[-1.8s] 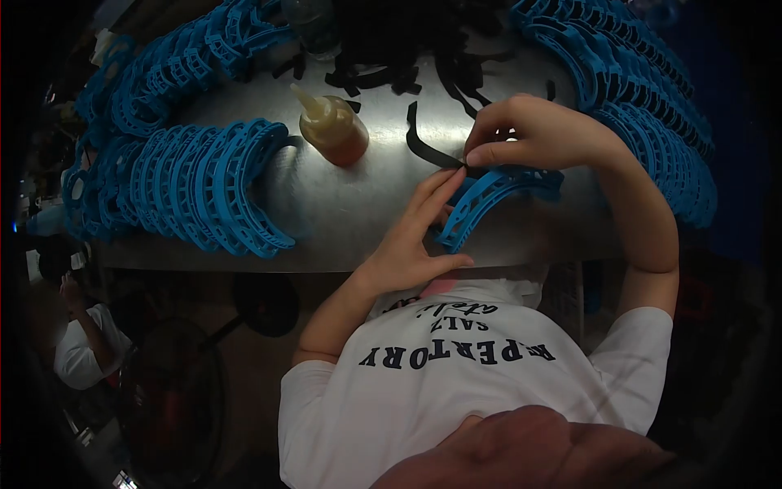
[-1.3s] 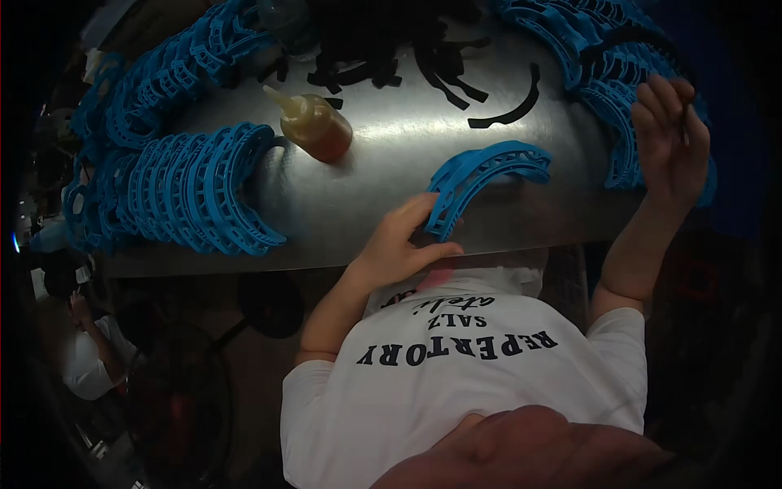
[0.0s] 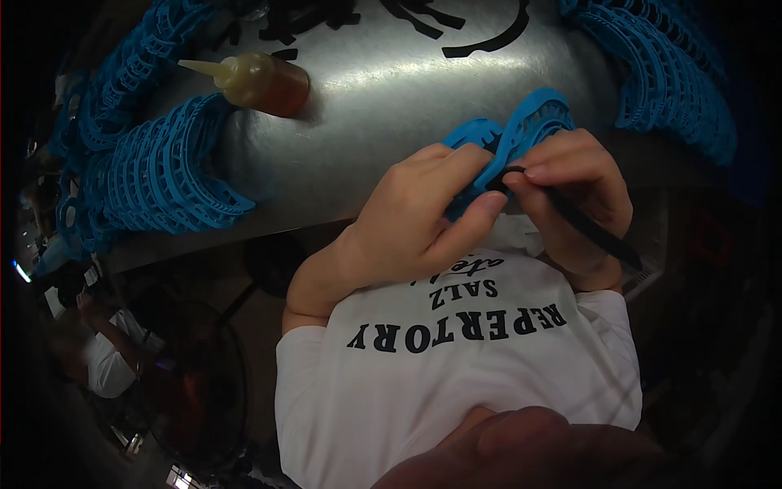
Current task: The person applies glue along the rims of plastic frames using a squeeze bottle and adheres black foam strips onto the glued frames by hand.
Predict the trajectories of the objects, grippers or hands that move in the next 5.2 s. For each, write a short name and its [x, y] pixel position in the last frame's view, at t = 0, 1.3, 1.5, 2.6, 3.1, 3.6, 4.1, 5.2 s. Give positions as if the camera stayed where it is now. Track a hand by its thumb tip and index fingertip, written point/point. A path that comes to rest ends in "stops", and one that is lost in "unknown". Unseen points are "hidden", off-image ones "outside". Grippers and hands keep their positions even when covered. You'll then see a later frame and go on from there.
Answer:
blue plastic goggle frame: [513, 137] [486, 158] [485, 160] [548, 161] [517, 163] [510, 177] [516, 188] [518, 187]
long black foam strip: [568, 210] [565, 195] [557, 199] [547, 206] [514, 190] [501, 196] stops
left hand: [497, 209]/[489, 185] [476, 207]/[480, 229] [477, 204]/[484, 227] [528, 163]/[543, 186] [510, 204]/[523, 163] [494, 208]/[507, 177] [513, 202]/[517, 187] [432, 135]/[497, 176]
right hand: [508, 184]/[534, 176] [505, 189]/[527, 151] [496, 193]/[522, 155] [564, 222]/[591, 196] [530, 198]/[569, 183] [539, 177]/[602, 152] [501, 255]/[543, 155] [509, 246]/[557, 156]

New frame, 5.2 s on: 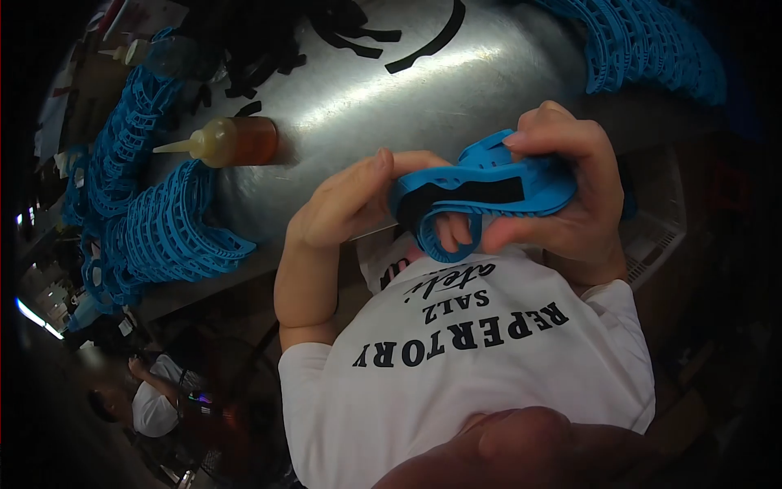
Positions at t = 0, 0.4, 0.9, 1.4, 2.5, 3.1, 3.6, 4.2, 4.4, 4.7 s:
blue plastic goggle frame: [483, 183] [464, 153] [472, 173] [478, 188] [465, 199] [422, 196] [398, 159] [407, 164] [391, 148] [431, 130]
long black foam strip: [462, 193] [459, 171] [474, 186] [479, 202] [473, 214] [450, 187] [419, 132] [433, 136] hidden hidden
short black foam strip: hidden hidden hidden hidden hidden hidden hidden [390, 60] [447, 89] [499, 155]
left hand: [386, 154]/[467, 175] [415, 202]/[439, 168] [443, 212]/[462, 186] [427, 235]/[457, 174] [436, 225]/[445, 133] [398, 208]/[396, 165] [372, 179]/[360, 154] [385, 172]/[373, 154] [385, 178]/[374, 157] [443, 165]/[431, 129]
right hand: [486, 244]/[512, 142] [514, 194]/[503, 133] [490, 204]/[484, 161] [525, 207]/[505, 168] [491, 210]/[488, 200] [492, 157]/[468, 160] [377, 31]/[379, 22] [405, 65]/[404, 59] [476, 115]/[452, 87] [504, 166]/[496, 125]

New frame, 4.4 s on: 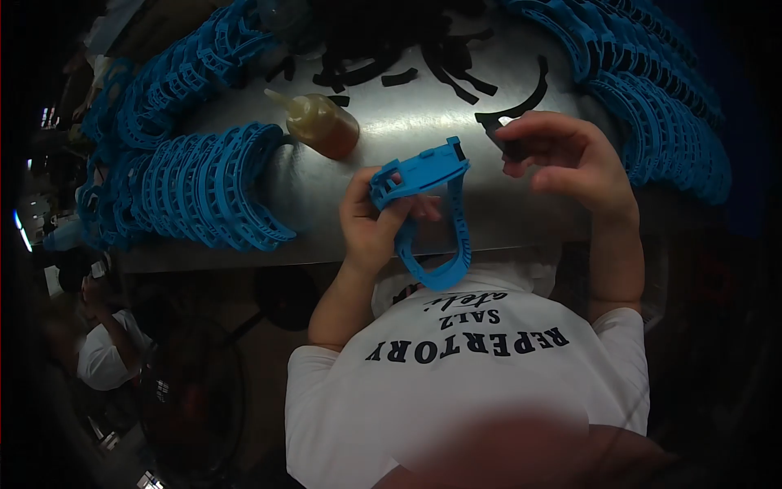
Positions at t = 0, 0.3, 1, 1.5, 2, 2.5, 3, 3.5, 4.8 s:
blue plastic goggle frame: [425, 177] [473, 171] [503, 178] [499, 179] [498, 215] [504, 233] [484, 210] [442, 183] [403, 170]
short black foam strip: [501, 137] [536, 212] [519, 205] [519, 193] [506, 225] [484, 234] [500, 222] [501, 217] [458, 176]
left hand: [411, 204]/[405, 181] [475, 208]/[473, 170] [505, 249]/[513, 193] [494, 230]/[503, 198] [498, 237]/[500, 230] [497, 253]/[490, 244] [443, 246]/[460, 211] [374, 270]/[383, 218] [364, 246]/[365, 223]
right hand: [520, 169]/[506, 137] [535, 223]/[542, 183] [520, 218]/[555, 201] [521, 202]/[579, 180] [497, 300]/[533, 173] [469, 306]/[516, 187] [480, 293]/[540, 190] [500, 249]/[521, 217] [388, 73]/[388, 62]

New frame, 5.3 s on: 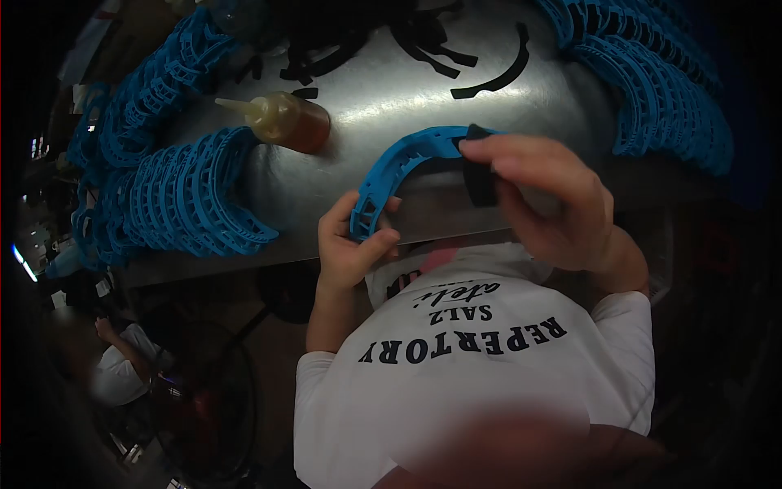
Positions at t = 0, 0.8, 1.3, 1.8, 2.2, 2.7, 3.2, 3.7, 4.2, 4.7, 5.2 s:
blue plastic goggle frame: [406, 155] [437, 181] [437, 192] [442, 152] [470, 167] [504, 171] [508, 172] [512, 169] [532, 173] [536, 155] [536, 152]
short black foam strip: [469, 172] [499, 206] [501, 225] [516, 164] [546, 150] hidden hidden hidden [618, 218] [625, 194] [622, 190]
short black foam strip: [478, 171] [398, 270] [398, 274] [431, 248] [491, 229] [494, 226] [495, 227] [493, 203] [475, 221] [478, 189] [493, 181]
left hand: [397, 238]/[391, 201] [404, 293]/[392, 230] [405, 291]/[399, 243] [429, 267]/[411, 216] [462, 279]/[464, 212] [487, 276]/[493, 210] [495, 258]/[501, 216] [460, 231]/[492, 219] [485, 225]/[485, 234] [489, 201]/[481, 159] [475, 220]/[482, 175]
right hand: [489, 187]/[489, 160] [506, 219]/[521, 206] [507, 233]/[525, 225] [446, 274]/[443, 246] [499, 239]/[494, 221] [505, 228]/[514, 211] [507, 223]/[519, 208] [574, 147]/[611, 126] [573, 219]/[606, 174] [586, 192]/[613, 156] [592, 190]/[614, 156]

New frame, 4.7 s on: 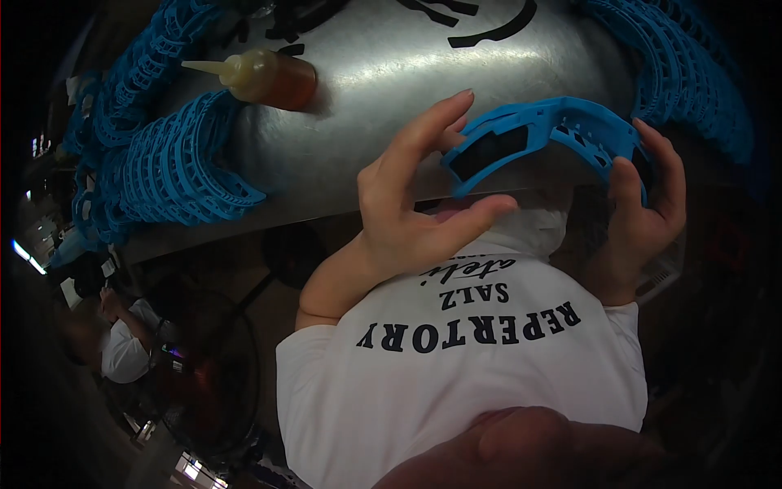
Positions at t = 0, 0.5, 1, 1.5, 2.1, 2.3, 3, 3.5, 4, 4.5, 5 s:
blue plastic goggle frame: [550, 120] [550, 116] [547, 125] hidden [722, 115] [724, 123] hidden hidden hidden hidden hidden
short black foam strip: [643, 169] [639, 163] [627, 180] hidden hidden hidden hidden hidden hidden hidden hidden
short black foam strip: [487, 152] [502, 144] [487, 159] hidden hidden hidden hidden hidden hidden hidden hidden
blue plastic goggle frame: hidden hidden hidden [584, 53] [584, 53] [584, 53] [488, 129] [482, 135] [504, 102] [540, 146] [557, 156]
long black foam strip: [505, 31] [505, 31] [505, 31] [505, 31] [505, 31] [505, 31] [505, 31] [509, 39] hidden [621, 235] [627, 245]
left hand: [499, 165]/[491, 121] [485, 185]/[492, 138] [475, 188]/[473, 97] [399, 125]/[406, 118] [325, 151]/[332, 142] [351, 141]/[361, 131] [451, 188]/[449, 131] [455, 211]/[449, 154] [484, 206]/[473, 168] [525, 224]/[519, 169] [543, 234]/[541, 181]

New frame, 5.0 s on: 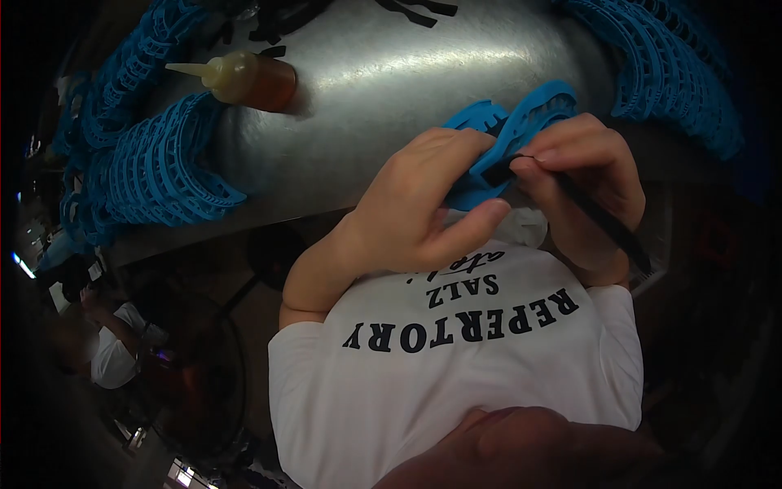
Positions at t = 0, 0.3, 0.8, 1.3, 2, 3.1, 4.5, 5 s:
blue plastic goggle frame: [513, 132] [513, 130] [479, 121] [479, 139] [477, 143] [526, 154] [529, 182] [523, 178]
long black foam strip: [580, 202] [574, 200] [521, 134] [536, 157] [532, 166] [538, 176] [538, 184] hidden
left hand: [502, 216]/[499, 162] [496, 198]/[493, 168] [451, 163]/[471, 176] [463, 196]/[475, 209] [467, 179]/[484, 203] [532, 193]/[537, 156] [526, 204]/[518, 193] [515, 190]/[507, 192]
right hand: [515, 172]/[544, 159] [512, 172]/[540, 154] [517, 130]/[540, 89] [502, 167]/[515, 138] [489, 173]/[514, 135] [542, 182]/[585, 163] [497, 252]/[532, 142] [488, 249]/[528, 133]

